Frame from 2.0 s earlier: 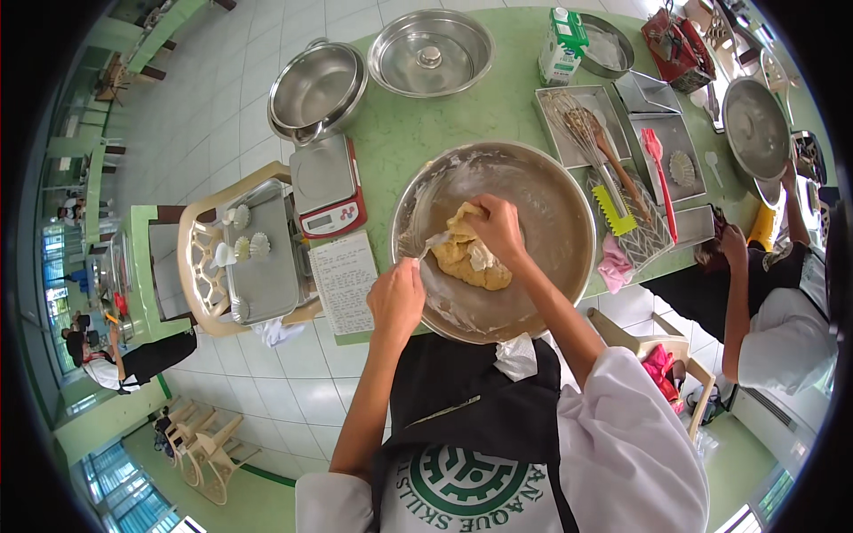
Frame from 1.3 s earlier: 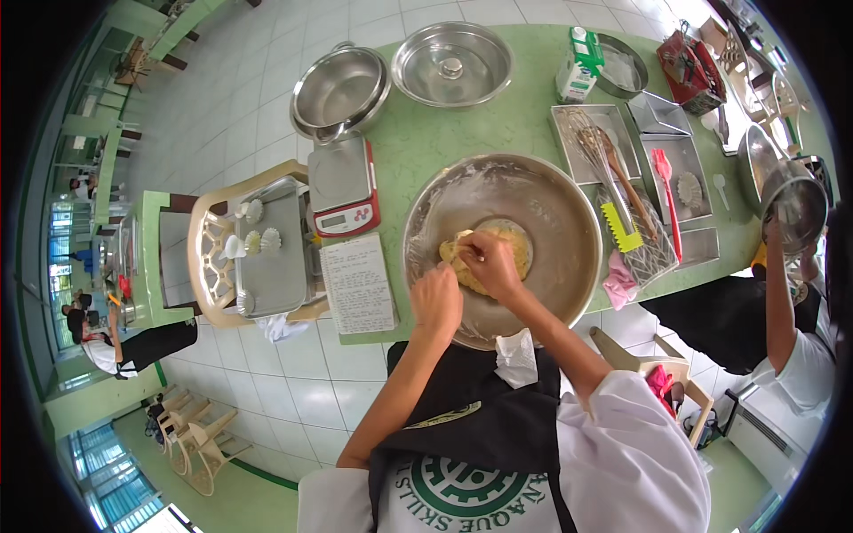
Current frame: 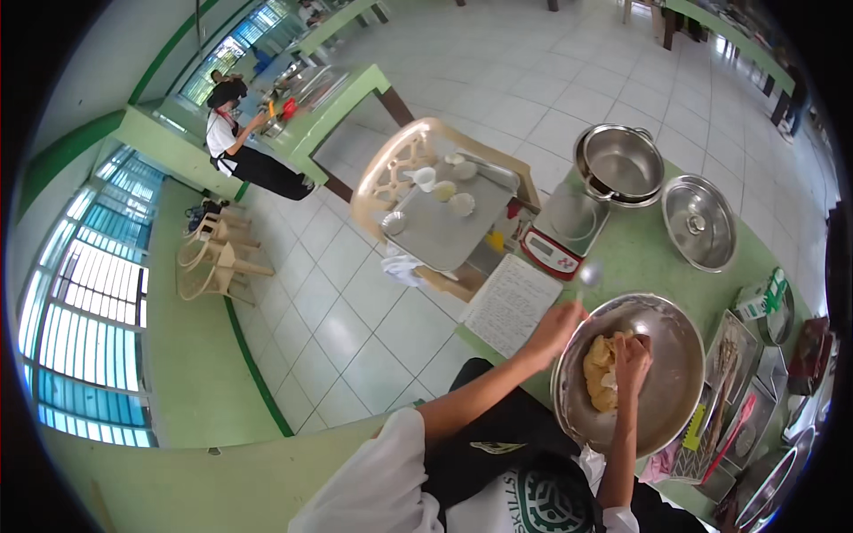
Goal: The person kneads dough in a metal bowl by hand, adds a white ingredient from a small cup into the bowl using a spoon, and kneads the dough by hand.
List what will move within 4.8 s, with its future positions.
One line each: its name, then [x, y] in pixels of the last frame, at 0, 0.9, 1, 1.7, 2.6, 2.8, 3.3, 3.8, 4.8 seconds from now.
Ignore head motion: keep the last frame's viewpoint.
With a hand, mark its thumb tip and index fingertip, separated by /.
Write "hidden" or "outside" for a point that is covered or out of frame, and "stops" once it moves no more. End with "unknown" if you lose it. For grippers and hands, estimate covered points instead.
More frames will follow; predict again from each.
yellow dough: [602, 372] [605, 370] [609, 370] [609, 379] [613, 372] [592, 378] [587, 380] [611, 366] [589, 371]
large steel mixing bowl: [629, 377] [629, 377] [629, 377] [628, 380] [631, 381] [621, 383] [616, 389] [627, 367] [618, 382]
metal spoon: [586, 280] [422, 224] [432, 222] stops
left hand: [572, 300]/[575, 322] [409, 235]/[405, 232] [416, 228]/[410, 222] [620, 302]/[625, 290] [614, 306]/[614, 294] [631, 304]/[636, 290] [632, 315]/[638, 302] [587, 318]/[585, 297] [610, 310]/[611, 297]
right hand: [623, 342]/[626, 341] [606, 345]/[620, 332] [614, 349]/[627, 337] [609, 382]/[604, 394] [654, 335]/[645, 345] [621, 349]/[618, 362] [611, 368]/[600, 381] [661, 361]/[654, 371] [606, 352]/[604, 361]

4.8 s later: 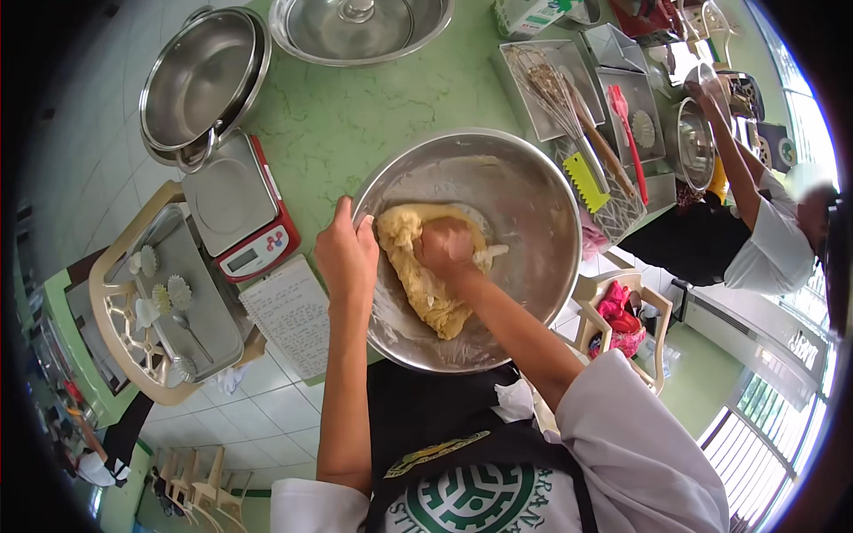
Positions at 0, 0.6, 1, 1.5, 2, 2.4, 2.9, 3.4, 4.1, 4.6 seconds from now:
yellow dough: [425, 266] [421, 245] [429, 245] [418, 243] [413, 227] [402, 248] [420, 243] [430, 219] [461, 260] [453, 248]
large steel mixing bowl: [464, 251] [450, 240] [460, 225] [462, 237] [456, 231] [456, 224] [470, 241] [474, 215] [420, 219] [459, 241]
left hand: [366, 218]/[349, 205] [344, 210]/[318, 189] [358, 180]/[344, 156] [365, 195]/[351, 183] [353, 207]/[334, 194] [352, 217]/[332, 206] [362, 228]/[347, 218] [375, 149]/[361, 121] [323, 184]/[302, 162] [362, 204]/[346, 196]
right hand: [417, 231]/[425, 239] [454, 261]/[474, 250] [467, 290]/[480, 268] [399, 195]/[407, 184] [484, 165]/[468, 169] [415, 203]/[425, 224] [420, 176]/[427, 195] [478, 214]/[470, 210] [422, 277]/[454, 248] [384, 210]/[391, 202]

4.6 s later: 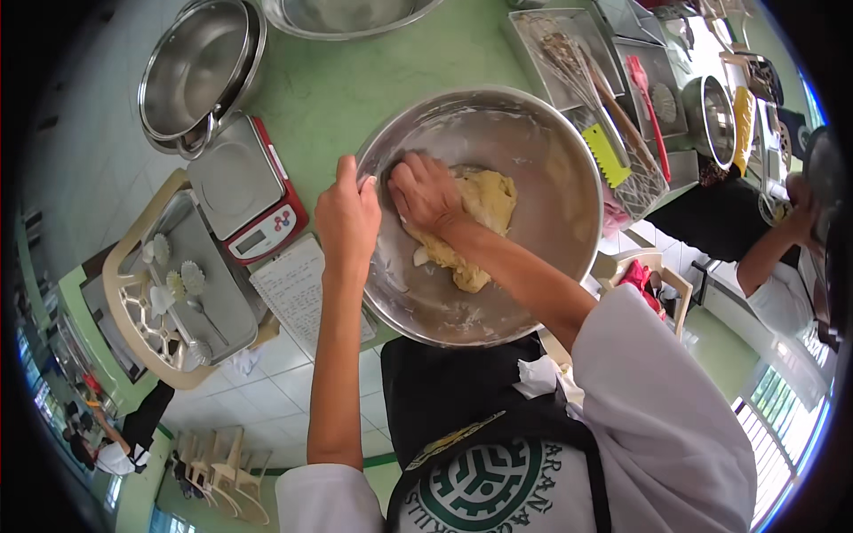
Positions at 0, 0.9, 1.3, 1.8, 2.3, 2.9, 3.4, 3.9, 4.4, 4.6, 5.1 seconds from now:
yellow dough: [469, 223] [452, 217] [436, 203] [451, 223] [450, 191] [424, 230] [444, 191] [455, 194] [464, 225] [491, 245] [469, 212]
large steel mixing bowl: [476, 216] [481, 216] [474, 216] [483, 215] [489, 214] [480, 205] [485, 213] [491, 237] [473, 229] [477, 231] [481, 236]
left hand: [372, 177]/[356, 171] [373, 172]/[358, 156] [370, 176]/[356, 162] [382, 155]/[368, 134] [378, 168]/[361, 150] [369, 179]/[350, 162] [377, 178]/[362, 163] [391, 159]/[373, 141] [386, 144]/[372, 138] [394, 146]/[376, 137] [421, 144]/[401, 125]
right hand: [396, 183]/[404, 176] [465, 226]/[474, 240] [447, 209]/[452, 215] [423, 202]/[438, 199] [442, 197]/[447, 207] [442, 215]/[448, 236] [437, 185]/[443, 177] [478, 190]/[484, 194] [481, 260]/[466, 241] [509, 266]/[515, 258] [440, 178]/[446, 174]

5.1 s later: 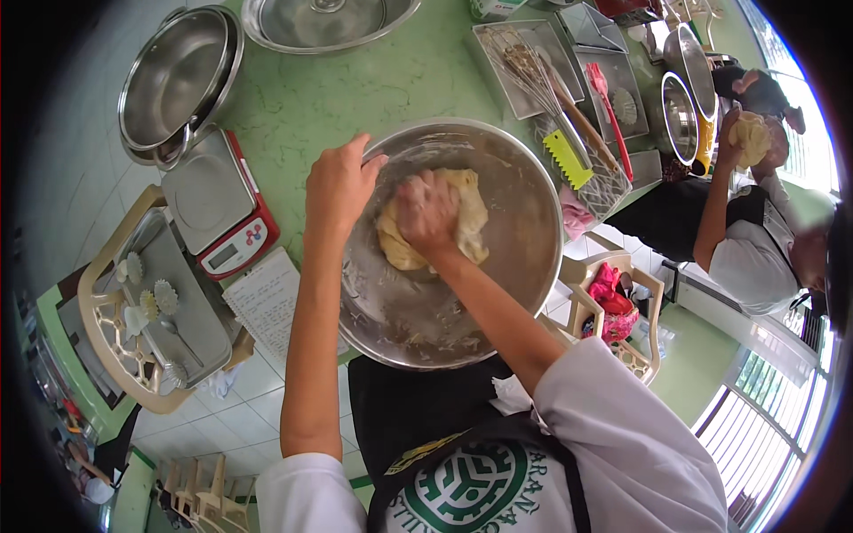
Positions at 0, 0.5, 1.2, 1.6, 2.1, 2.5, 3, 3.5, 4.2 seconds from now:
yellow dough: [433, 223] [415, 232] [413, 217] [409, 222] [395, 206] [430, 259] [409, 219] [401, 200] [402, 201]
large steel mixing bowl: [446, 244] [440, 249] [440, 244] [441, 242] [447, 219] [418, 214] [427, 219] [429, 221] [437, 217]
left hand: [385, 157]/[365, 140] [352, 175]/[333, 156] [339, 201]/[320, 189] [340, 210]/[315, 192] [334, 214]/[319, 207] [304, 214]/[292, 215] [332, 161]/[312, 157] stops
right hand: [404, 191]/[410, 187] [394, 162]/[411, 171] [388, 207]/[399, 211] [442, 216]/[453, 194] [362, 198]/[361, 171] [445, 295]/[441, 274] [392, 213]/[414, 223] [419, 167]/[421, 160] [404, 188]/[403, 205]

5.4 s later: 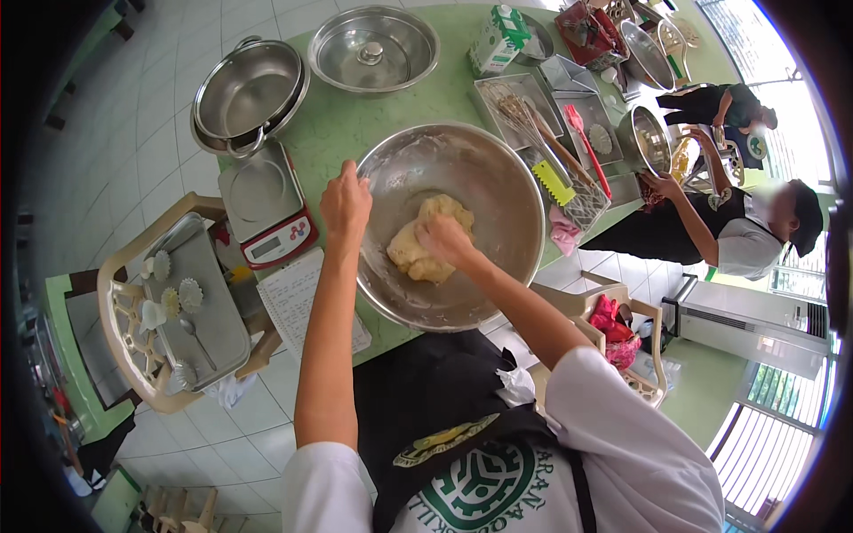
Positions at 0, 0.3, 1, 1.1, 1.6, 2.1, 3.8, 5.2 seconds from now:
yellow dough: [429, 240] [425, 236] [420, 247] [426, 245] [426, 230] [425, 260] [409, 211] [424, 231]
large steel mixing bowl: [446, 225] [445, 234] [436, 228] [441, 228] [435, 231] [442, 232] [445, 213] [454, 247]
left hand: [364, 178]/[353, 174] [364, 185]/[352, 183] [356, 186]/[343, 183] [359, 187]/[345, 185] [350, 209]/[337, 205] [355, 208]/[340, 202] [354, 217]/[341, 211] [364, 220]/[332, 203]
right hand: [421, 229]/[430, 239] [412, 219]/[423, 231] [413, 236]/[424, 242] [420, 235]/[429, 242] [444, 178]/[447, 179] [421, 268]/[426, 275] [393, 185]/[400, 186] [406, 258]/[415, 256]

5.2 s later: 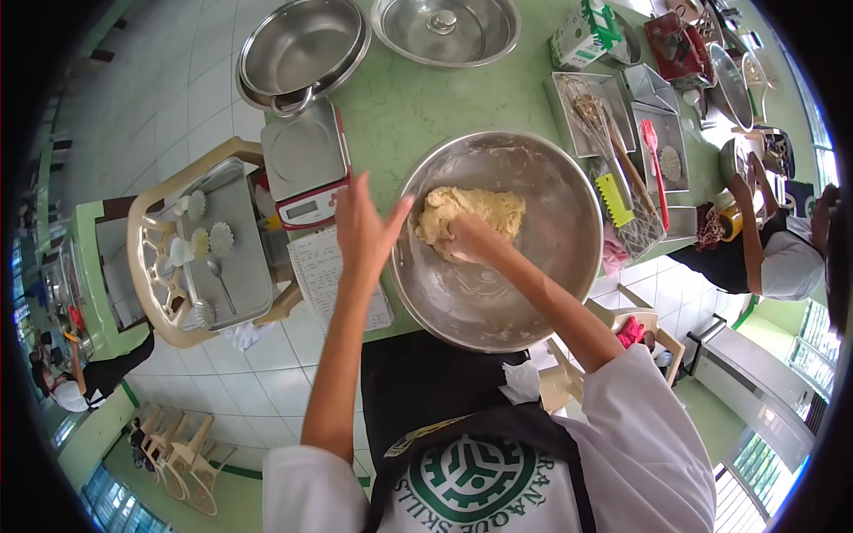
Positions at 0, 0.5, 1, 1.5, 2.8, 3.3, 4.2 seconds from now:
yellow dough: [467, 219] [469, 219] [466, 211] [464, 214] [465, 236] [467, 247] [435, 222]
large steel mixing bowl: [496, 241] [482, 222] [481, 232] [488, 227] [488, 229] [482, 234] [480, 219]
left hand: [404, 199]/[372, 176] [389, 174]/[376, 161] [394, 180]/[380, 170] [402, 180]/[390, 167] [420, 157]/[409, 143] [412, 161]/[401, 149] [399, 173]/[383, 159]
right hand: [443, 243]/[453, 242] [433, 191]/[449, 196] [437, 211]/[440, 222] [483, 216]/[492, 190] [436, 192]/[447, 185] [456, 247]/[468, 264] [443, 230]/[455, 228]

